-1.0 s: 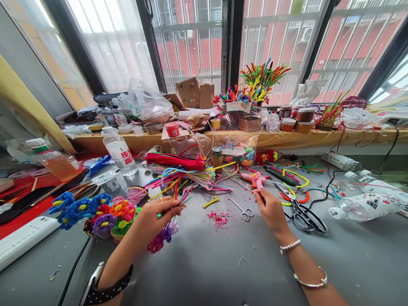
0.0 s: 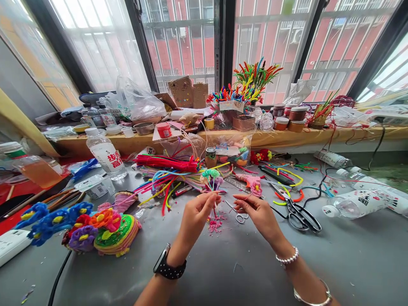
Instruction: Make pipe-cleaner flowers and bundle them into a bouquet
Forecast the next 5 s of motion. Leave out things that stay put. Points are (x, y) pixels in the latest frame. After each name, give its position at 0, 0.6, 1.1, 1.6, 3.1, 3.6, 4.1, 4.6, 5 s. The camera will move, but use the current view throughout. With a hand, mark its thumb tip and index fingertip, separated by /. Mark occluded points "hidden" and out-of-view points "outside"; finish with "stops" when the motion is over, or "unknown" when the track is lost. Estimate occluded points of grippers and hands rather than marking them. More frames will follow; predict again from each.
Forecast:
bunch of multicolored pipe-cleaner flowers: (212, 183) (209, 186) (225, 204) (228, 206) (228, 197) (230, 196) (226, 212) (226, 216) (227, 203)
left hand: (215, 200)/(220, 195) (215, 203)/(215, 201) (218, 211)/(217, 216) (222, 214)/(223, 221) (231, 216)/(230, 220) (234, 221)/(231, 221) (223, 218)/(224, 223) (224, 213)/(222, 224) (228, 219)/(228, 222)
right hand: (239, 201)/(233, 197) (240, 203)/(237, 203) (241, 204)/(234, 205) (238, 211)/(233, 214) (235, 211)/(233, 210) (234, 211)/(233, 212) (233, 217)/(231, 223) (237, 220)/(234, 226) (235, 215)/(234, 220)

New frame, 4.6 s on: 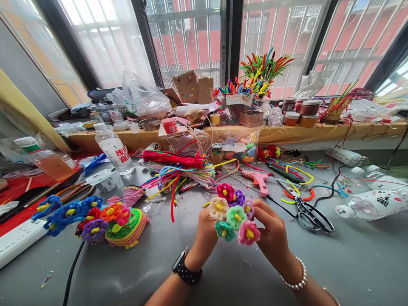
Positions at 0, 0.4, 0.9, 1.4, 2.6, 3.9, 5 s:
bunch of multicolored pipe-cleaner flowers: (233, 212) (235, 200) (231, 189) (234, 190) (236, 192) (242, 192) (242, 194)
left hand: (231, 210)/(230, 221) (236, 216)/(236, 219) (237, 212)/(241, 215) (240, 214)/(239, 218) (243, 217)/(241, 221) (244, 214)/(243, 217) (241, 211)/(241, 217)
right hand: (246, 217)/(242, 224) (244, 212)/(242, 217) (241, 207)/(240, 206) (242, 206)/(242, 208) (240, 206)/(242, 205) (241, 206)/(242, 207) (244, 208)/(243, 209)

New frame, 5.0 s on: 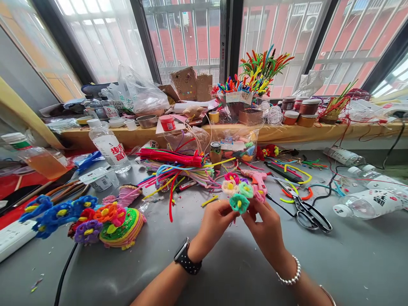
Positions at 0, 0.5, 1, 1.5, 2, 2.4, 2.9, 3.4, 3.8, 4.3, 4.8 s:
bunch of multicolored pipe-cleaner flowers: (241, 194) (241, 199) (243, 197) (238, 193) (226, 185) (227, 185) (235, 189) (232, 187) (239, 197) stops
left hand: (241, 211)/(240, 217) (238, 211)/(240, 217) (241, 211)/(242, 220) (240, 210)/(241, 218) (238, 204)/(239, 205) (239, 205)/(239, 210) (246, 213)/(243, 220) (244, 211)/(243, 213) (241, 215)/(243, 219) (241, 213)/(243, 221) (246, 218)/(248, 220)
right hand: (243, 209)/(243, 210) (244, 215)/(243, 213) (246, 214)/(242, 205) (250, 219)/(247, 218) (260, 200)/(262, 200) (258, 198)/(250, 202) (242, 204)/(244, 206) (269, 196)/(269, 200) (242, 218)/(241, 216) (243, 212)/(247, 209) (242, 209)/(246, 217)

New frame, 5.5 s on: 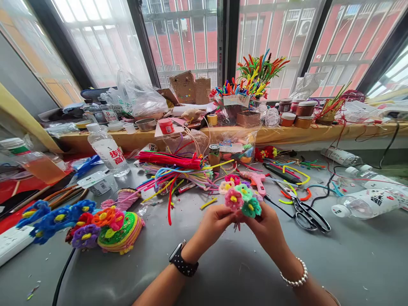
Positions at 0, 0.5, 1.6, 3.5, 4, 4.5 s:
bunch of multicolored pipe-cleaner flowers: (238, 197) (221, 189) (235, 205) (236, 212) (238, 205) (237, 204)
left hand: (240, 214)/(243, 223) (237, 208)/(239, 210) (242, 217)/(248, 214) unknown
right hand: (240, 211)/(242, 214) (258, 201)/(248, 197) (251, 204)/(245, 201) (245, 214)/(240, 212) (247, 213)/(242, 209) (248, 212)/(244, 210)

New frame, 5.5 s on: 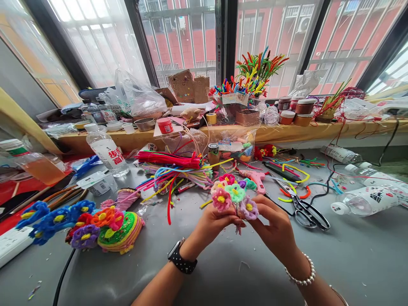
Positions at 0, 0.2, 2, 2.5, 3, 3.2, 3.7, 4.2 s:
bunch of multicolored pipe-cleaner flowers: (233, 196) (234, 199) (237, 209) (236, 204) (229, 205) (231, 203) (232, 206) (229, 205)
left hand: (242, 219)/(244, 228) (240, 218)/(241, 226) (239, 220)/(239, 228) (237, 219)/(244, 219) (239, 217)/(243, 210) (239, 219)/(244, 212) (242, 222)/(249, 224) (241, 220)/(245, 214)
right hand: (247, 214)/(243, 217) (246, 218)/(243, 218) (248, 217)/(247, 214) (248, 210)/(247, 211) (244, 209)/(248, 201) (246, 206)/(241, 202) (246, 207)/(243, 210) (245, 210)/(243, 203)

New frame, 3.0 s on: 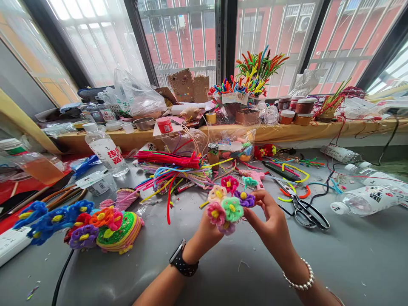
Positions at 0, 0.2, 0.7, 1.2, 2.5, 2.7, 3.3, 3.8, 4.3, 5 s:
bunch of multicolored pipe-cleaner flowers: (228, 205) (230, 202) (232, 206) (229, 205) (238, 205) (238, 203) (238, 201) (238, 198) (233, 201) (235, 206)
left hand: (239, 217)/(242, 210) (238, 218)/(244, 211) (241, 222)/(249, 223) (240, 219)/(245, 214) (241, 222)/(247, 212) (241, 221)/(247, 210) (242, 220)/(246, 219) (241, 218)/(245, 223) (240, 218)/(245, 219) (241, 223)/(247, 227)
right hand: (244, 209)/(247, 201) (245, 206)/(240, 202) (245, 207)/(242, 210) (245, 210)/(243, 203) (250, 214)/(248, 210) (248, 215)/(249, 205) (249, 211)/(252, 212) (246, 209)/(250, 205) (249, 211)/(249, 198) (266, 193)/(266, 195)

